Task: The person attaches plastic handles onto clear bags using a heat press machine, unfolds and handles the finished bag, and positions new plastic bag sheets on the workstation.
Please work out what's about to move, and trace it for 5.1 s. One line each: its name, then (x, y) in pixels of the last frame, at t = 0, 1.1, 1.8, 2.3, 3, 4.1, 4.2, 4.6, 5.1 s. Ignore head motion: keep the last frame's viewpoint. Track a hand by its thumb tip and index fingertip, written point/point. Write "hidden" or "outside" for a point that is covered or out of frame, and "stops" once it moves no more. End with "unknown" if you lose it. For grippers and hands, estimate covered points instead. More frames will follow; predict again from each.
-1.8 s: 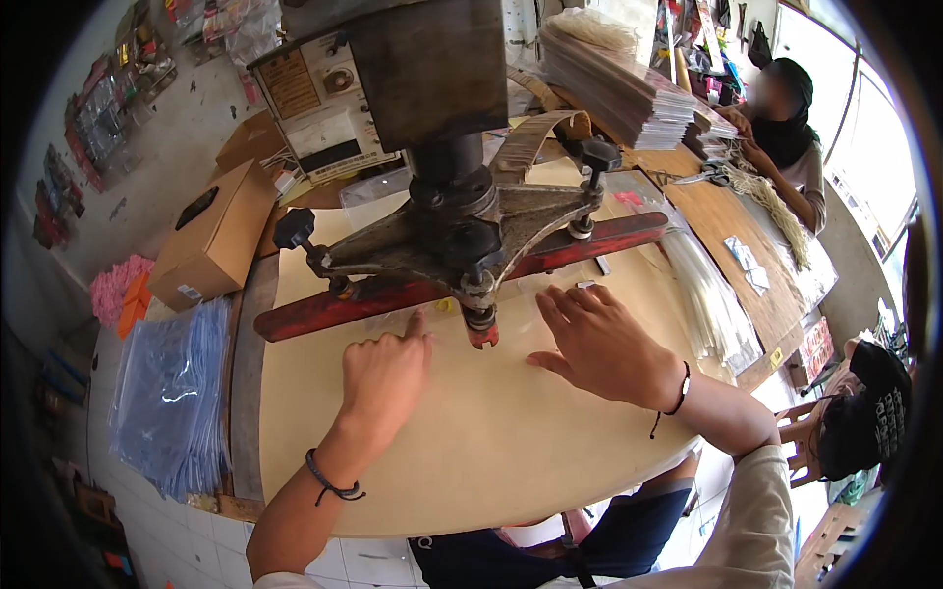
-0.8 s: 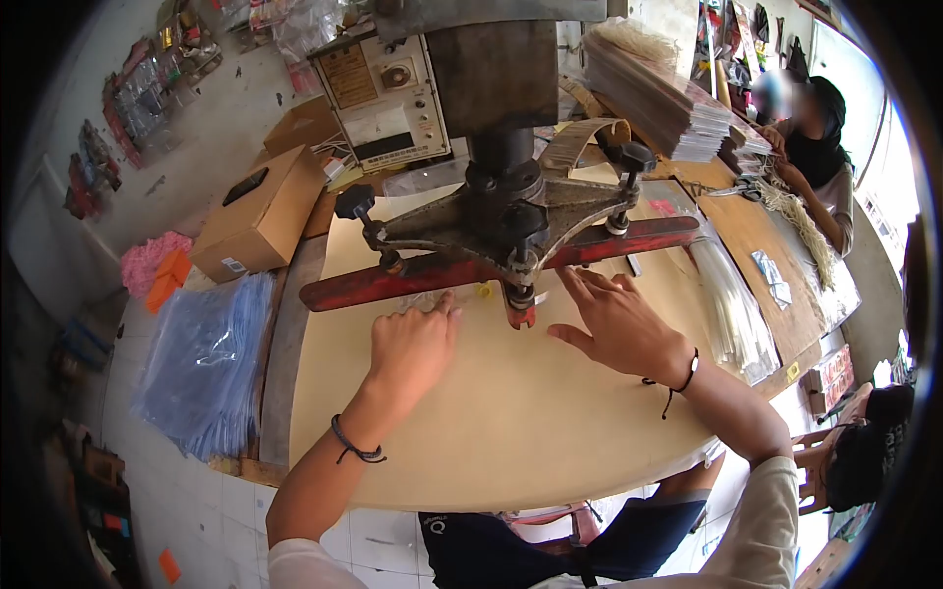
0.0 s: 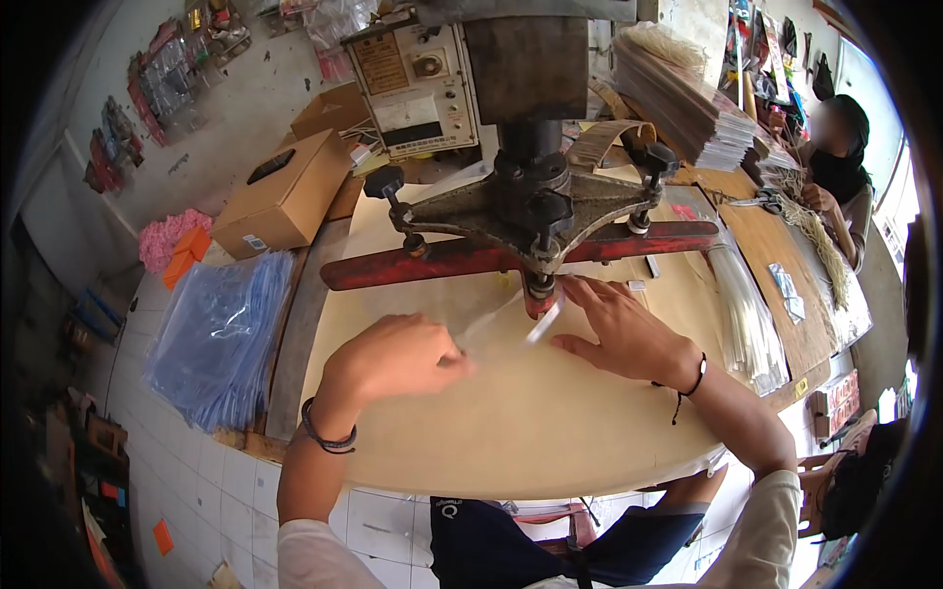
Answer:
clear plastic bag with handle: (508, 361) (517, 409) (534, 476) (535, 496) (558, 471) (565, 464) (568, 467) (575, 455) (556, 472)
left hand: (470, 369)/(439, 374) (484, 395)/(489, 313) (535, 460)/(486, 405) (481, 420)/(460, 389) (442, 391)/(439, 387) (452, 411)/(426, 381) (438, 404)/(402, 365) (426, 406)/(394, 351) (437, 412)/(411, 372)
right hand: (560, 341)/(561, 279) (570, 372)/(544, 323) (568, 363)/(549, 350) (617, 416)/(605, 390) (607, 374)/(606, 340) (619, 353)/(614, 334) (622, 349)/(619, 331) (638, 332)/(638, 313) (619, 353)/(618, 331)

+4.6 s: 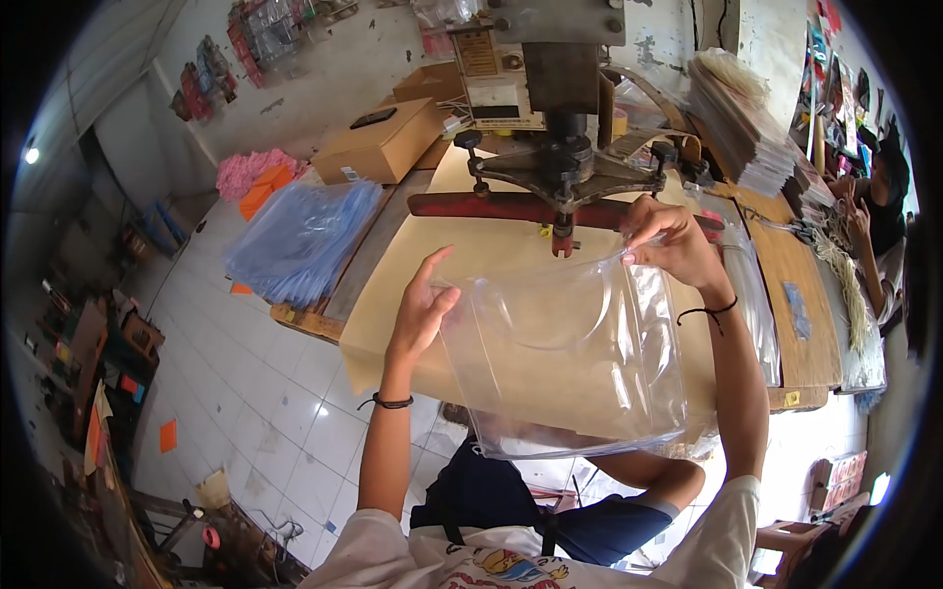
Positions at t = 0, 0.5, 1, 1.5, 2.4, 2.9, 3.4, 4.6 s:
clear plastic bag with handle: (563, 358) (547, 378) (544, 390) (548, 392) (543, 391) (548, 388) (559, 387) (561, 387)
left hand: (461, 290)/(450, 254) (469, 305)/(458, 270) (480, 303)/(479, 283) (483, 309)/(482, 295) (484, 299)/(483, 297) (483, 307)/(484, 287) (483, 311)/(490, 291) (485, 310)/(481, 293)
right hand: (624, 264)/(624, 248) (613, 288)/(618, 275) (600, 307)/(604, 301) (598, 312)/(600, 305) (595, 312)/(594, 318) (602, 312)/(598, 315) (609, 307)/(603, 313) (632, 300)/(627, 291)

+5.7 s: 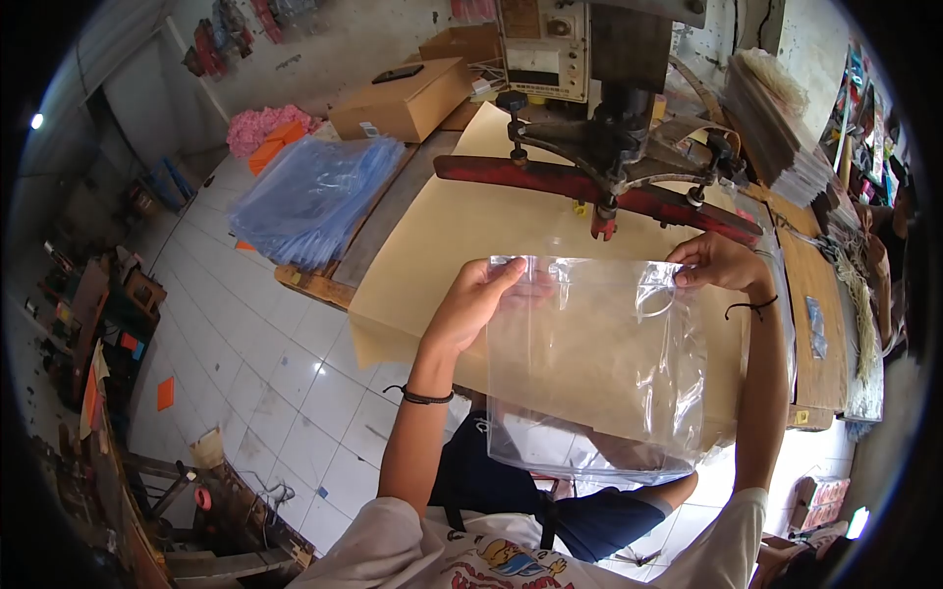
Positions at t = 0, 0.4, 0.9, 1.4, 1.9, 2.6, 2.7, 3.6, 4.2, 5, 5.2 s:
clear plastic bag with handle: (594, 368) (592, 369) (593, 372) (601, 375) (602, 368) (604, 371) (603, 370) (601, 388) (627, 390) (576, 421) (569, 422)
left hand: (527, 265)/(536, 262) (529, 263)/(533, 263) (523, 263)/(529, 261) (526, 263)/(535, 266) (536, 267)/(539, 266) (543, 278)/(533, 273) (542, 277)/(532, 272) (557, 295)/(547, 289) (561, 298)/(564, 300) (563, 366)/(548, 353) (570, 375)/(552, 359)
right hand: (676, 282)/(664, 269) (677, 283)/(665, 269) (674, 281)/(665, 271) (662, 286)/(665, 292) (666, 288)/(667, 291) (659, 285)/(655, 287) (658, 283)/(655, 286) (660, 279)/(657, 272) (699, 274)/(693, 264) (641, 489)/(638, 469) (626, 477)/(632, 449)

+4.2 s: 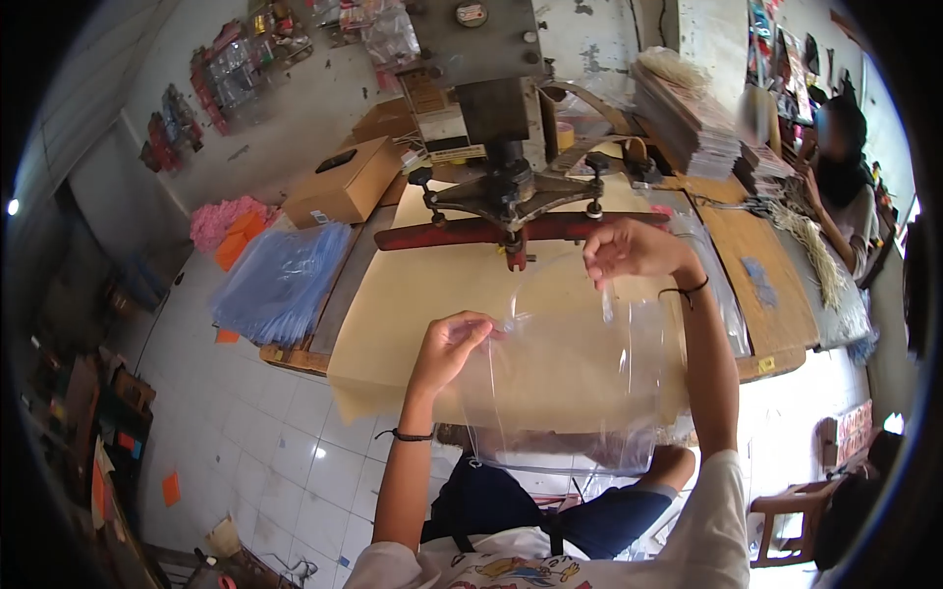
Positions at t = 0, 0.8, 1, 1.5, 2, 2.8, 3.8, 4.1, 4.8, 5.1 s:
clear plastic bag with handle: (563, 386) (530, 424) (526, 427) (517, 445) (652, 456) hidden hidden hidden hidden hidden
left hand: (488, 325)/(494, 327) (505, 380)/(492, 373) (512, 386)/(494, 376) (506, 372)/(494, 370) (506, 352)/(496, 362) (508, 352)/(495, 360) (507, 352)/(496, 360) (484, 345)/(480, 340) (301, 306)/(281, 294) (293, 301)/(287, 296)
right hand: (596, 273)/(590, 266) (611, 470)/(604, 454) (597, 465)/(597, 440) (570, 456)/(572, 441) (695, 472)/(698, 459) (686, 548)/(683, 547) (604, 548)/(602, 550) (622, 494)/(620, 494) (545, 410)/(544, 408) (549, 414)/(549, 411)

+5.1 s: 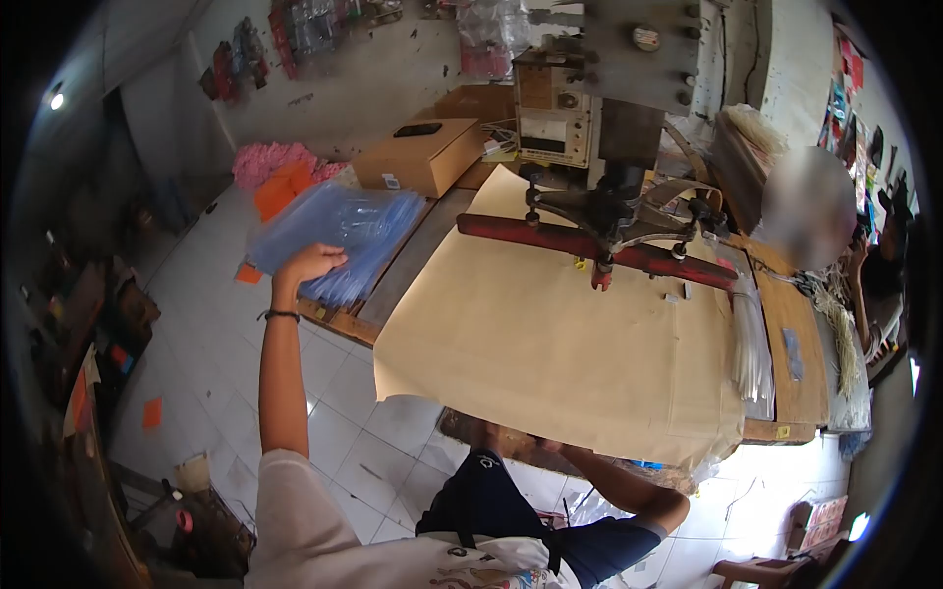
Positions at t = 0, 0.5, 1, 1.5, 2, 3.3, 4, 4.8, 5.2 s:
clear plastic bag sheet: (339, 236) (336, 237) (338, 232) (336, 236) (454, 278) (485, 325) (490, 301) (501, 299) (499, 301)
left hand: (350, 261)/(342, 253) (349, 263)/(340, 253) (338, 253)/(334, 254) (322, 228)/(330, 238) (388, 351)/(413, 331) (499, 415)/(512, 356) (486, 345)/(495, 332) (538, 327)/(535, 327) (535, 336)/(559, 321)
right hand: (581, 433)/(580, 430) (663, 486)/(663, 484) (661, 485)/(661, 484) (665, 490)/(666, 489) (683, 519)/(686, 515) (560, 388)/(566, 345) (574, 356)/(568, 347) (588, 329)/(586, 326) (591, 336)/(593, 322)

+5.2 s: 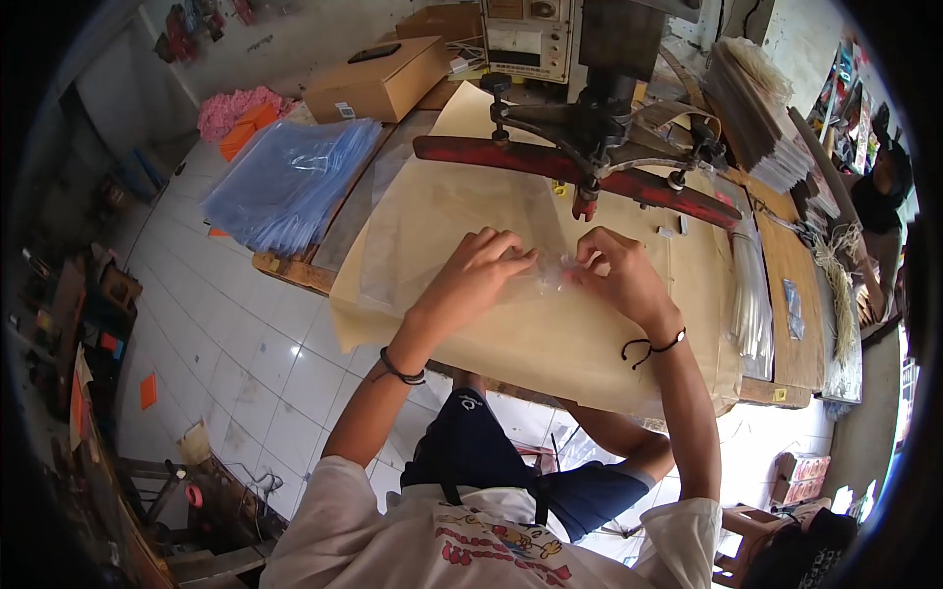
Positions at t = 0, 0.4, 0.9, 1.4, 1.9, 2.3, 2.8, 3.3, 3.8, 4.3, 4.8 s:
clear plastic bag sheet: (463, 236) (463, 236) (461, 236) (460, 234) (453, 223) (433, 228) (432, 225) stops
left hand: (508, 275)/(535, 258) (518, 280)/(542, 261) (530, 277)/(542, 262) (532, 269)/(542, 255) (426, 297)/(442, 285) (383, 281)/(392, 277) (366, 294)/(368, 277) (367, 286)/(362, 274) (366, 294)/(371, 281) (368, 302)/(372, 290) (378, 330)/(372, 302)
right hand: (574, 276)/(576, 259) (572, 278)/(564, 264) (567, 279)/(564, 270) (562, 268)/(561, 259) (573, 278)/(563, 266) (490, 276)/(473, 261) (407, 296)/(387, 282) (403, 293)/(387, 281) (405, 292)/(397, 283) (409, 297)/(384, 285) (413, 299)/(382, 291)

